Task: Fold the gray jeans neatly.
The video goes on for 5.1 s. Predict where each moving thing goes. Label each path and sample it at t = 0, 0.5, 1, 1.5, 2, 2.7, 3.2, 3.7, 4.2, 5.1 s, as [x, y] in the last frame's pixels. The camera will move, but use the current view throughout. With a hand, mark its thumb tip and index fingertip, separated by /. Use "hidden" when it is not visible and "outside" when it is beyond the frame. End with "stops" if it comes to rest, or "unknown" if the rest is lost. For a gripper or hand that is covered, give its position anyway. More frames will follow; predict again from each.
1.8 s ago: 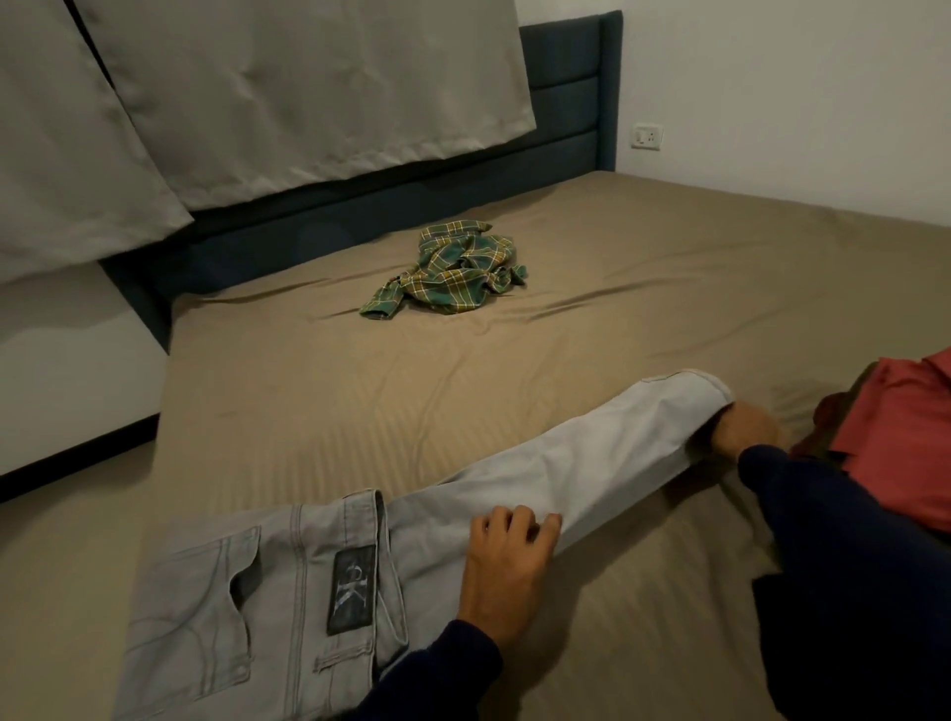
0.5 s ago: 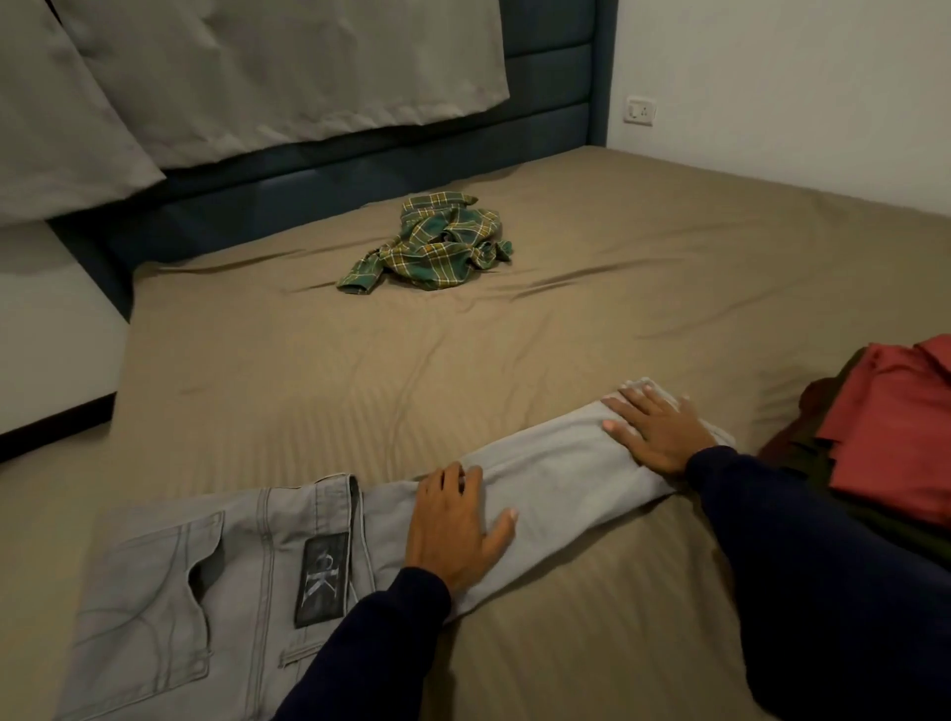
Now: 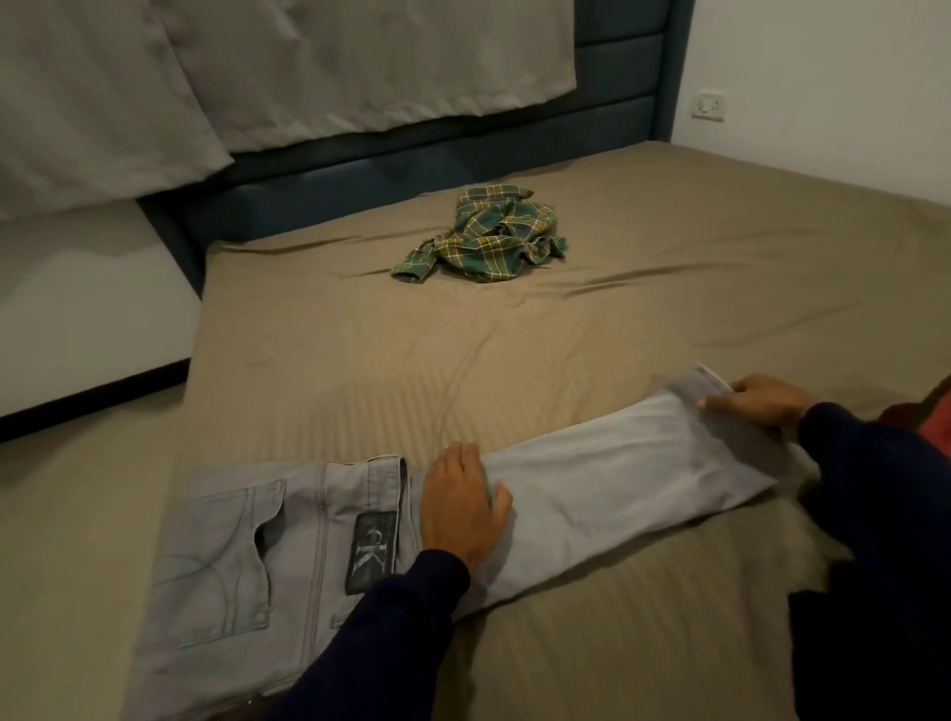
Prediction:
gray jeans: [423, 535] [392, 557] [353, 568] [363, 563] [363, 554] [364, 548] [371, 551] [375, 543] [383, 553] [380, 585]
left hand: [506, 483]/[477, 457] [423, 524]/[370, 504] [471, 515]/[468, 491] [452, 474]/[451, 478] [521, 458]/[519, 458] [497, 422]/[490, 439] [521, 450]/[491, 443] [537, 500]/[521, 472] [450, 505]/[402, 489] [257, 502]/[263, 508]
right hand: [700, 408]/[722, 420] [570, 364]/[579, 350] [484, 488]/[510, 447] [485, 518]/[518, 463] [583, 544]/[587, 505] [596, 534]/[619, 546] [542, 422]/[555, 431] [555, 426]/[578, 440] [553, 480]/[579, 462] [504, 415]/[527, 416]

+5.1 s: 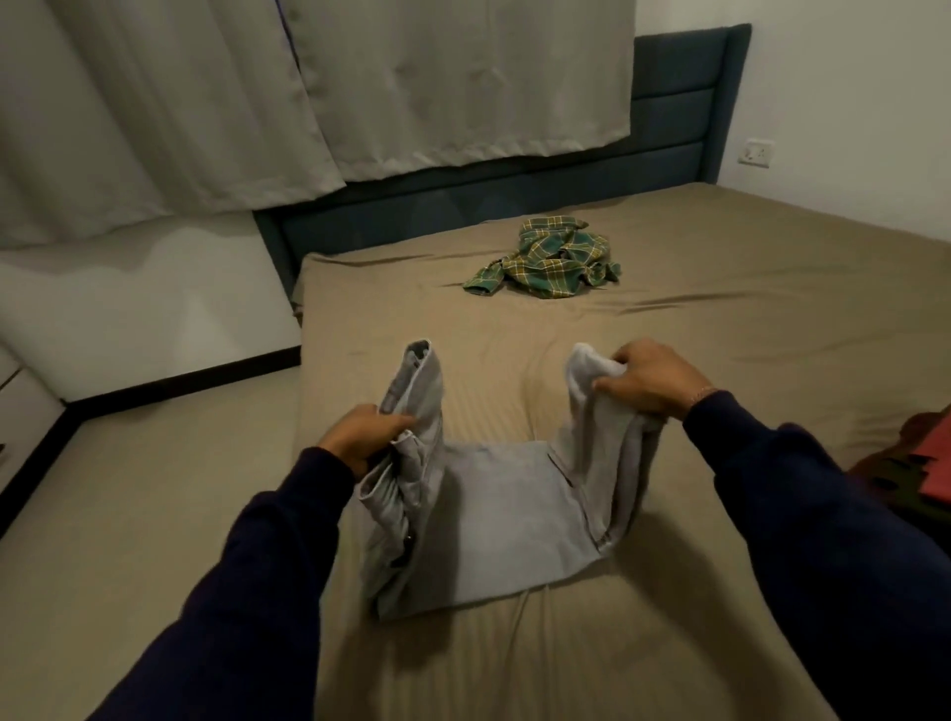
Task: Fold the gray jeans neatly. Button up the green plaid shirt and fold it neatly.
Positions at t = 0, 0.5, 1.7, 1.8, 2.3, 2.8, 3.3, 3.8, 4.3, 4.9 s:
gray jeans: [498, 498] [394, 506] [473, 514] [475, 516] [539, 474] [837, 460] outside [817, 452] [755, 422] [785, 419]
left hand: [411, 431]/[416, 435] [260, 465]/[275, 462] [450, 474]/[452, 461] [398, 479]/[375, 478] [498, 459]/[499, 453] [789, 413]/[771, 413] [931, 562]/[897, 543] [784, 409]/[764, 410] [774, 420]/[714, 399] [605, 337]/[595, 324]
right hand: [594, 382]/[610, 387] [382, 529]/[403, 525] [495, 504]/[533, 477] [501, 511]/[527, 495] [601, 445]/[607, 426] [950, 437]/outside outside [941, 432]/outside [764, 373]/[791, 362] [663, 338]/[675, 327]

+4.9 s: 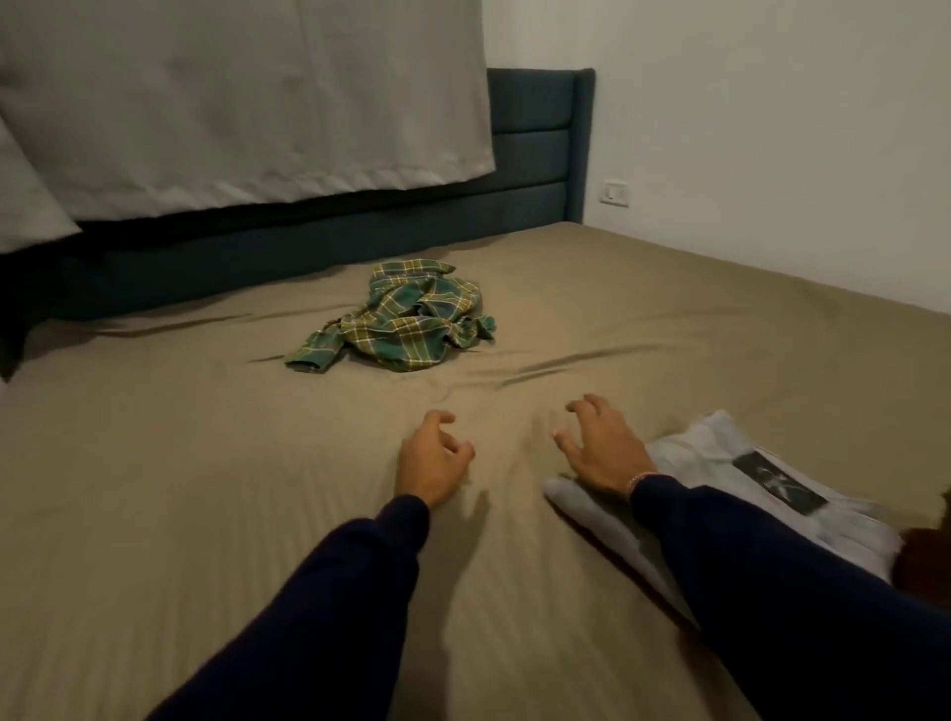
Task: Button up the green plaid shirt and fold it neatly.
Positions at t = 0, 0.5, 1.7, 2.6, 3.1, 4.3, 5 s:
green plaid shirt: [404, 317] [397, 319] [363, 440] outside outside hidden hidden
left hand: [471, 443]/[456, 422] [401, 378]/[369, 325] [303, 583]/[333, 588] outside outside unknown
right hand: [554, 432]/[567, 410] [415, 362]/[430, 303] [358, 613]/[363, 652] unknown

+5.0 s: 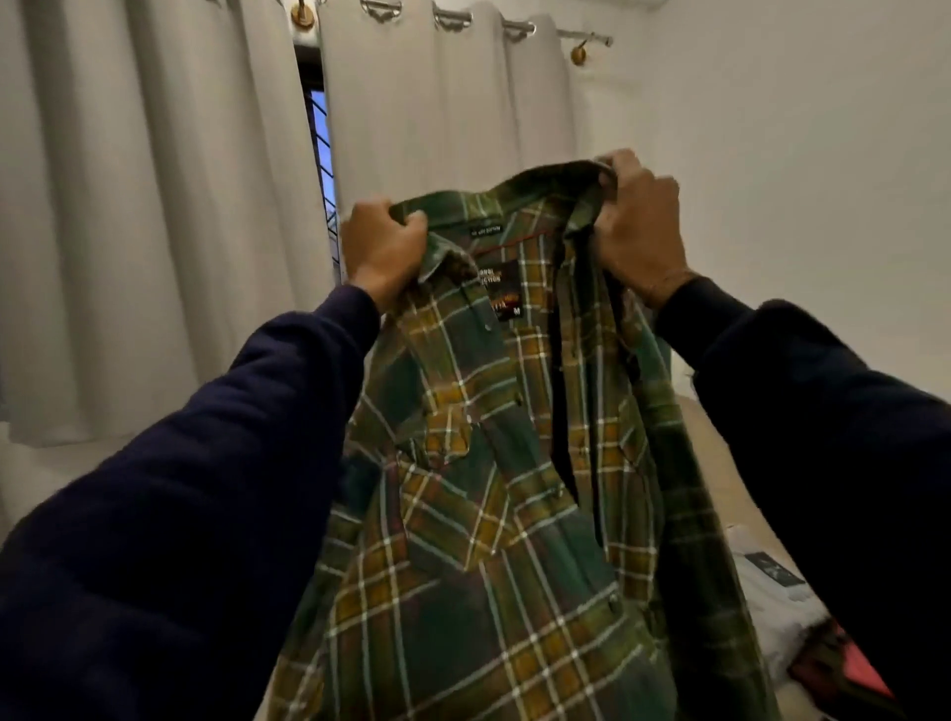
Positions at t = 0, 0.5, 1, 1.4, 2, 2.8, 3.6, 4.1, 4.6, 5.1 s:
green plaid shirt: [505, 476] [507, 433] [511, 470] [500, 471] [491, 537] [500, 686] [502, 671] [510, 688] [507, 681] [505, 682]
left hand: [414, 212]/[411, 235] [341, 147]/[320, 138] [332, 156]/[331, 161] [320, 160]/[316, 159] [465, 291]/[456, 297] outside outside outside outside outside
right hand: [608, 187]/[591, 180] [630, 160]/[645, 168] [633, 155]/[608, 184] [653, 134]/[643, 178] [491, 271]/[492, 252] outside outside outside outside outside

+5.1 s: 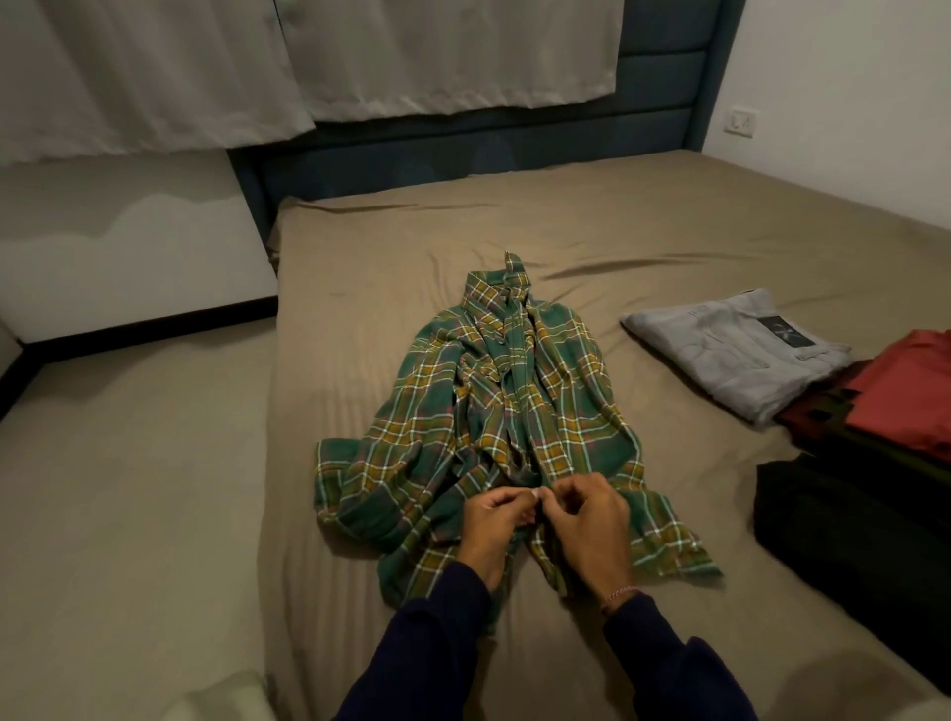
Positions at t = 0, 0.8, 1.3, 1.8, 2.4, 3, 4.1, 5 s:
left hand: [541, 496]/[544, 499] [543, 499]/[544, 507] [545, 495]/[541, 508] [533, 493]/[543, 508] [534, 510]/[526, 528] [524, 433]/[516, 434] [527, 419]/[526, 424] [523, 424]/[527, 446]
right hand: [544, 492]/[553, 500] [532, 528]/[527, 517] [539, 515]/[541, 507] [535, 516]/[531, 507] [553, 484]/[562, 500] [529, 433]/[542, 445] [586, 386]/[589, 388] [530, 441]/[529, 432]

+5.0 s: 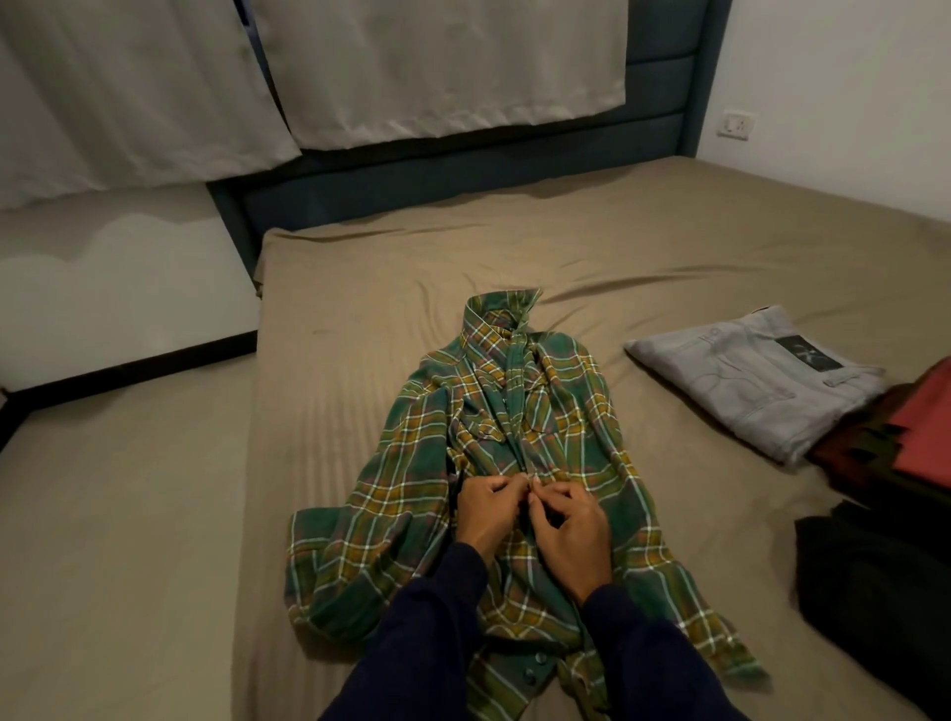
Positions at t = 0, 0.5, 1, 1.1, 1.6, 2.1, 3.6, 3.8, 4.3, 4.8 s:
left hand: [525, 479]/[530, 505] [518, 484]/[533, 496] [523, 488]/[528, 514] [519, 489]/[528, 511] [523, 496]/[537, 508] [539, 496]/[529, 513] [527, 432]/[522, 439] [524, 409]/[526, 416] [533, 413]/[537, 417] [528, 417]/[531, 425]
right hand: [533, 499]/[532, 488] [527, 507]/[527, 500] [530, 501]/[529, 484] [526, 502]/[526, 483] [535, 499]/[529, 488] [536, 464]/[545, 498] [548, 417]/[549, 412] [546, 409]/[553, 396] [544, 413]/[552, 404] [541, 426]/[544, 414]

